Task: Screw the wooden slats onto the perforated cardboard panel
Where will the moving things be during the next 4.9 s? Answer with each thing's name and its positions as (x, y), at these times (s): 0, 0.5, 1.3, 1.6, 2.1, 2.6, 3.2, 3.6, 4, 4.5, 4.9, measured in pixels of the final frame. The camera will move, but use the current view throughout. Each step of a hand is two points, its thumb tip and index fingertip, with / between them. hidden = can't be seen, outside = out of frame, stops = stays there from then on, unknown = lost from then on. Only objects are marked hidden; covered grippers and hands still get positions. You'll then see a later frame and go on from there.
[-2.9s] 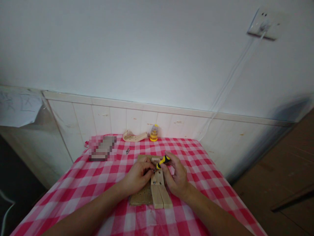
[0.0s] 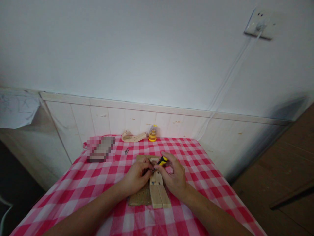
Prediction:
left hand: (152, 170)/(153, 176) (152, 170)/(153, 176) (151, 170)/(154, 175) (151, 170)/(154, 176) (150, 171)/(154, 175) (150, 171)/(155, 174) (151, 177)/(156, 172) stops

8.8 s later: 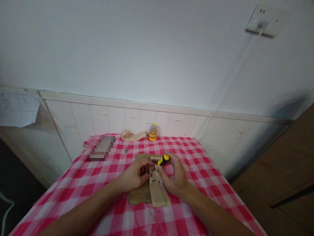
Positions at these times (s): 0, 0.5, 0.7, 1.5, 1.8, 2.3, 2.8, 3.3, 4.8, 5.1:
yellow and black screwdriver: (162, 161) (162, 166) (162, 167) (160, 168) (160, 169) (159, 169) (160, 170) stops
left hand: (150, 175)/(153, 169) (152, 181)/(152, 179) (152, 180)/(153, 181) (154, 180)/(155, 182) (155, 181)/(155, 183) (154, 181)/(155, 182) (155, 180)/(155, 182) (152, 181)/(154, 181) (152, 185)/(155, 185) (152, 185)/(155, 184)
right hand: (160, 164)/(164, 151) (160, 171)/(164, 156) (159, 171)/(163, 156) (159, 172)/(161, 156) (162, 171)/(161, 156) (160, 171)/(159, 158) (159, 171)/(159, 157) (158, 170)/(160, 157) stops

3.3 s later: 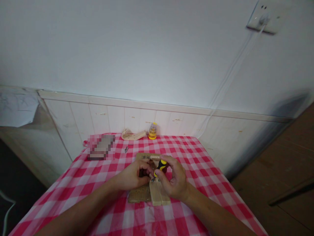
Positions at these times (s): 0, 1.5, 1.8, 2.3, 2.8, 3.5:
yellow and black screwdriver: (161, 167) (160, 165) (161, 166) (161, 166) (161, 165) (164, 159)
right hand: (158, 169)/(160, 156) (160, 168)/(161, 155) (159, 169)/(162, 156) (158, 168)/(162, 156) (158, 168)/(162, 156) (161, 160)/(167, 151)

